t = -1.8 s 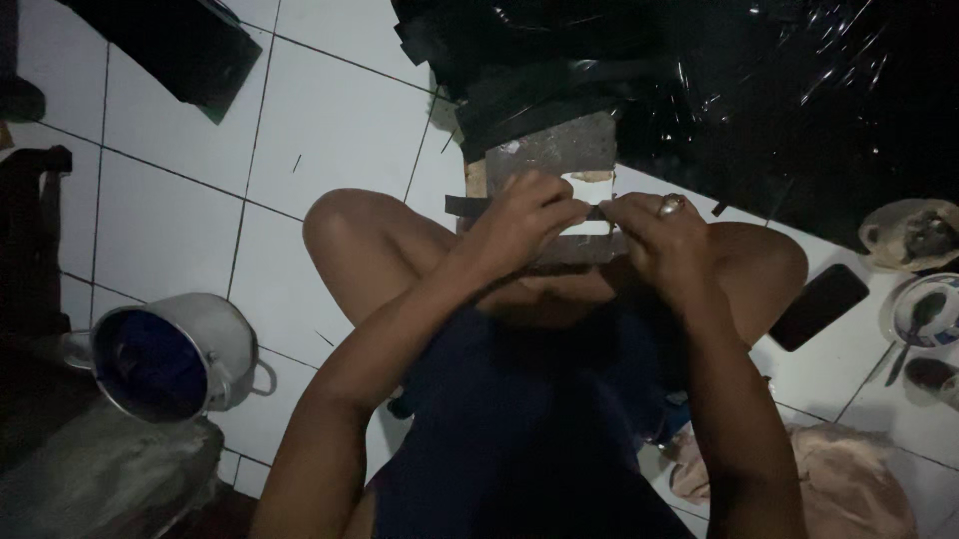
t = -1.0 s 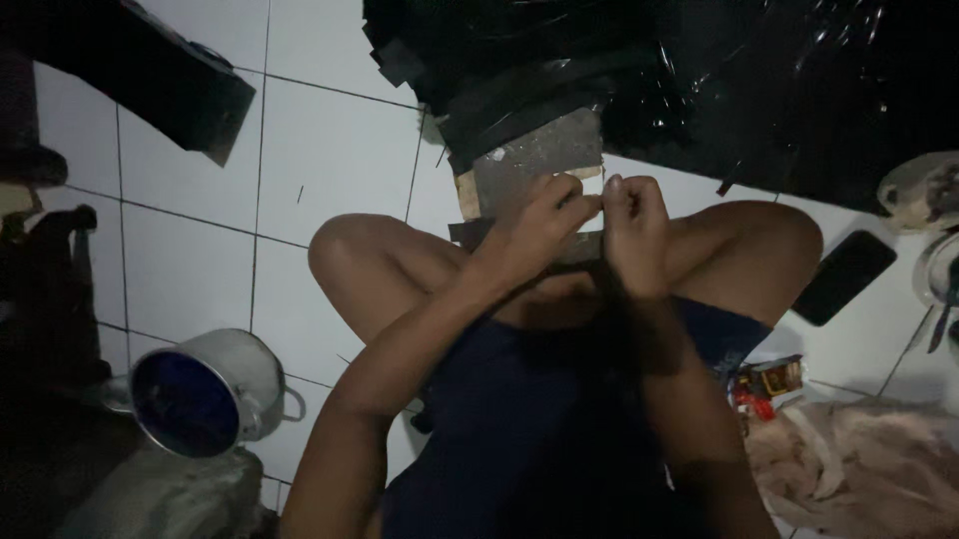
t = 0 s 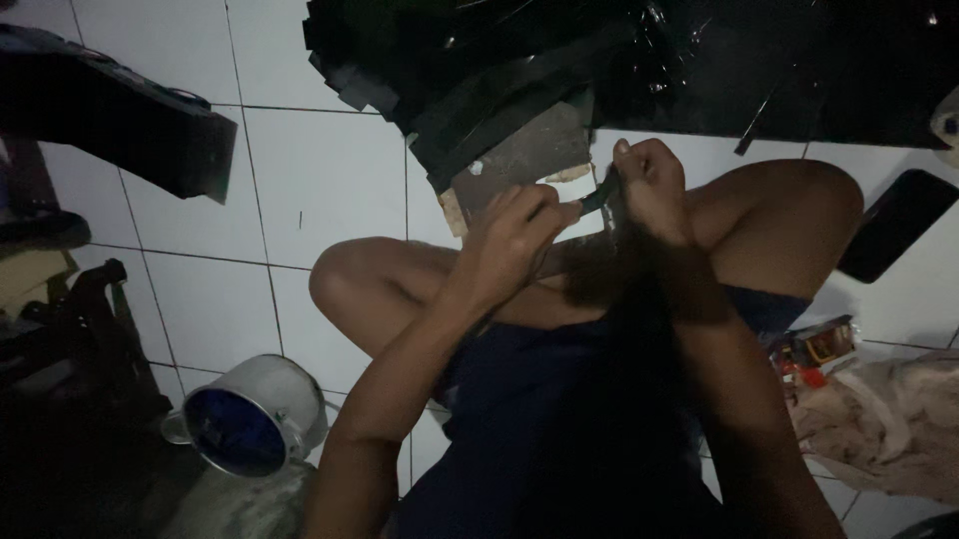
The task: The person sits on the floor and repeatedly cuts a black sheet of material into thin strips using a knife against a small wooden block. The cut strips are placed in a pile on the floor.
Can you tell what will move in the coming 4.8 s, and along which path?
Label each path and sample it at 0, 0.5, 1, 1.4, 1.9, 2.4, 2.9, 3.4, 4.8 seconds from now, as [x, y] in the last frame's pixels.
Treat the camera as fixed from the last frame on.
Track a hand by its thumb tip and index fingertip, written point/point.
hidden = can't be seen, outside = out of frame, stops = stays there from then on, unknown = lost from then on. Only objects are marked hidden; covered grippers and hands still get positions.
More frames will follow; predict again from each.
black plastic strip: [577, 208] [595, 202] [601, 195] [621, 168] [710, 193] [485, 224] [486, 220] [481, 220] [528, 238]
left hand: [559, 222]/[576, 207] [565, 218]/[587, 207] [574, 221]/[591, 205] [585, 222]/[603, 195] [601, 225]/[618, 201] [521, 231]/[532, 199] [549, 233]/[551, 201] [554, 231]/[562, 213] [536, 249]/[561, 228]
right hand: [620, 144]/[622, 165] [628, 134]/[634, 149] [635, 129]/[637, 147] [670, 118]/[677, 126] [869, 233]/[862, 233] [566, 301]/[590, 265] [579, 223]/[576, 198] [594, 224]/[579, 206] [607, 181]/[607, 200]

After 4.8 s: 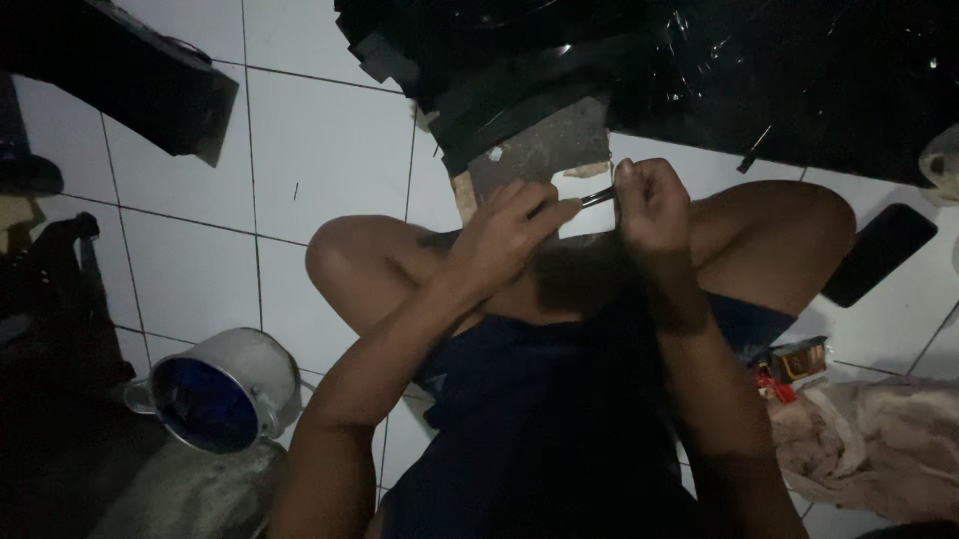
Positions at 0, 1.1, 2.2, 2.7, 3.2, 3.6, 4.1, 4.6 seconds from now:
black plastic strip: [539, 214] [590, 202] [605, 197] [617, 180] [621, 163] [608, 162] [600, 179] [638, 163]
left hand: [548, 225]/[576, 205] [559, 223]/[584, 201] [582, 216]/[600, 200] [579, 221]/[597, 199] [592, 208]/[603, 189] [576, 213]/[579, 199] [564, 240]/[564, 226] [601, 204]/[613, 165]
right hand: [624, 163]/[621, 183] [624, 137]/[625, 154] [641, 130]/[636, 155] [666, 133]/[669, 147] [671, 152]/[655, 148] [644, 133]/[644, 152] [621, 147]/[617, 168] [685, 124]/[676, 134]

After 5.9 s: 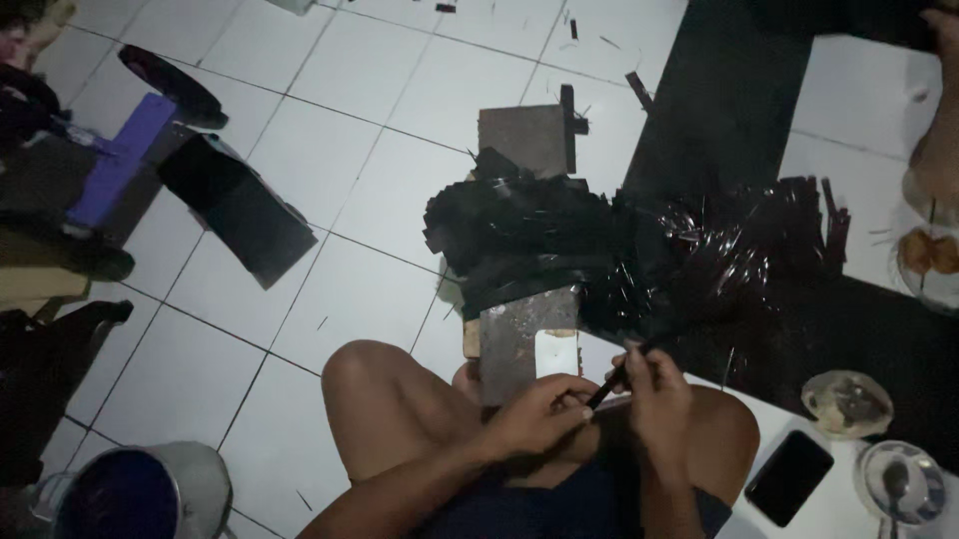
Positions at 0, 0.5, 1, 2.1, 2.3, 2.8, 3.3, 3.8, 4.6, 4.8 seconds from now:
black plastic strip: [611, 382] [640, 369] [660, 251] hidden hidden hidden hidden hidden hidden hidden
black plastic strip: hidden hidden hidden hidden hidden hidden [559, 289] [565, 327] [512, 358] [515, 357]
left hand: [588, 414]/[599, 396] [563, 368]/[570, 354] [572, 369]/[582, 360] [539, 271]/[534, 233] [541, 261]/[537, 223] [537, 267]/[540, 239] [548, 268]/[549, 246] [528, 334]/[554, 311] [529, 367]/[536, 346] [555, 371]/[559, 347]
right hand: [633, 354]/[624, 350] [657, 317]/[664, 304] [654, 270]/[663, 258] [588, 267]/[575, 233] [581, 274]/[570, 241] [575, 301]/[567, 274] [614, 322]/[614, 305] [617, 354]/[613, 328] [582, 372]/[582, 357] [568, 367]/[569, 351]

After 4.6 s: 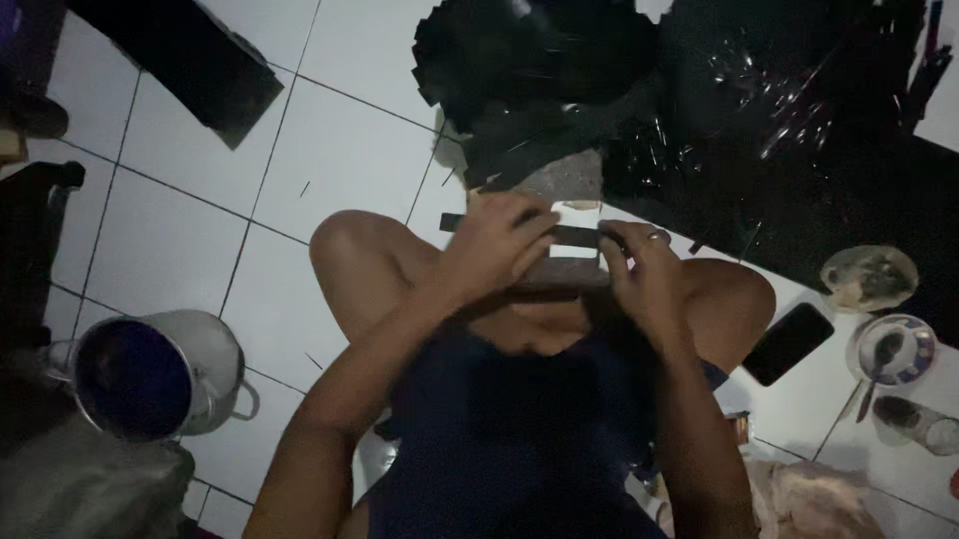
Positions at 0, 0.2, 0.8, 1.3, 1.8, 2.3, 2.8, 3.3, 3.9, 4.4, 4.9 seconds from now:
black plastic strip: [524, 231] [529, 229] [526, 237] [533, 239] [534, 254] [543, 257] [577, 258] [593, 261] [599, 254] [641, 232] [611, 276]
left hand: [546, 242]/[555, 217] [575, 245]/[582, 217] [568, 252]/[576, 240] [564, 253]/[575, 249] [578, 259]/[593, 246] [567, 261]/[588, 249] [577, 261]/[592, 249] [582, 260]/[605, 251] [590, 260]/[613, 249] [590, 271]/[610, 253] [609, 232]/[636, 249]
right hand: [606, 245]/[606, 227] [591, 240]/[593, 221] [613, 252]/[593, 233] [632, 267]/[603, 240] [614, 230]/[607, 242] [621, 228]/[612, 241] [622, 221]/[615, 234] [624, 218]/[617, 234] [623, 221]/[619, 237] [701, 209]/[697, 216] [566, 352]/[579, 342]

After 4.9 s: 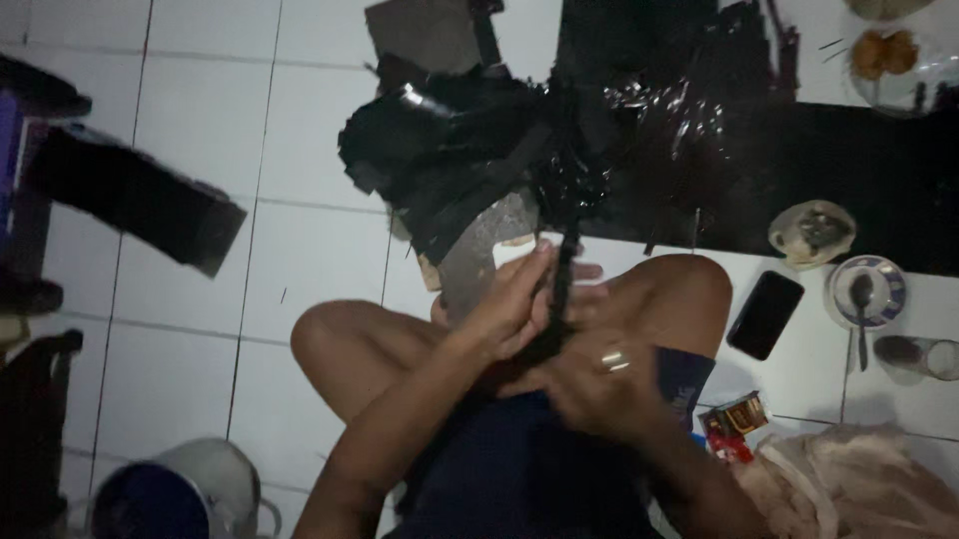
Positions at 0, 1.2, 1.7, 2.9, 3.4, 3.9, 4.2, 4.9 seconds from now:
black plastic strip: [562, 287] [471, 289] [471, 290] [494, 295] [507, 295] [540, 286] [544, 287] [549, 287]
left hand: [546, 249]/[578, 257] [525, 294]/[533, 278] [515, 301]/[532, 283] [511, 295]/[529, 281] [518, 293]/[532, 281] [519, 296]/[535, 280] [520, 296]/[537, 280] [526, 293]/[539, 281]
right hand: [541, 369]/[551, 355] [554, 288]/[544, 272] [561, 297]/[545, 279] [564, 253]/[562, 268] [569, 248]/[568, 264] [569, 242]/[571, 257] stops

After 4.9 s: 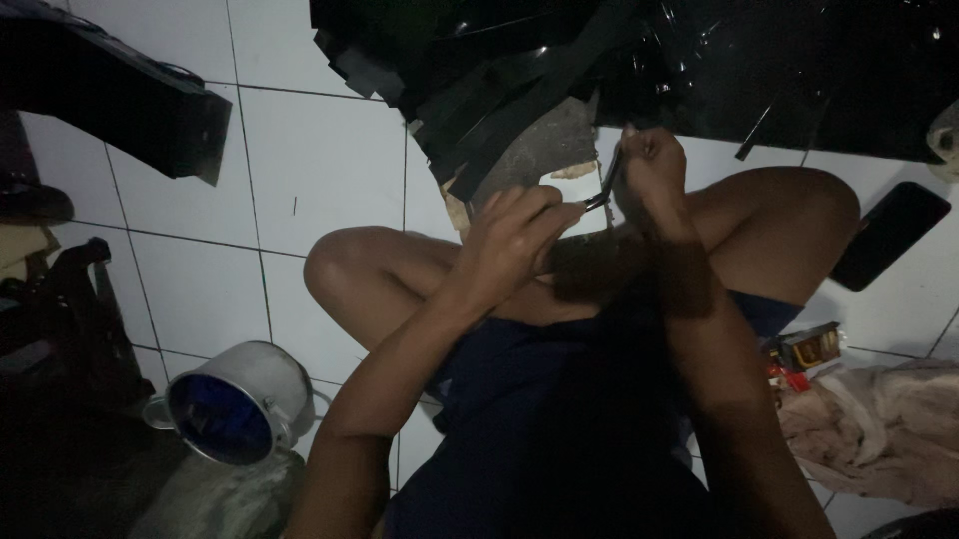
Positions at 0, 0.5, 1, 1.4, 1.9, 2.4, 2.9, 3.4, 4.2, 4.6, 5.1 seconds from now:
black plastic strip: [593, 202] [598, 201] [603, 192] [611, 174] [711, 123] outside hidden hidden hidden hidden hidden
black plastic strip: hidden hidden hidden hidden hidden hidden [572, 73] [568, 110] [519, 211] stops
left hand: [564, 222]/[581, 209] [566, 224]/[582, 211] [572, 224]/[588, 211] [574, 218]/[593, 202] [573, 211]/[587, 194] [562, 210]/[573, 194] [569, 126]/[545, 76] [551, 142]/[562, 117] [560, 218]/[565, 193] [564, 220]/[572, 205] [559, 217]/[578, 205]
right hand: [630, 132]/[629, 147] [629, 130]/[628, 147] [630, 127]/[632, 142] [637, 126]/[636, 134] [900, 28]/[903, 36] [732, 9]/[740, 3] [668, 42]/outside [646, 111]/[617, 73] [596, 209]/[584, 185] [608, 209]/[584, 194] [630, 208]/[607, 184]

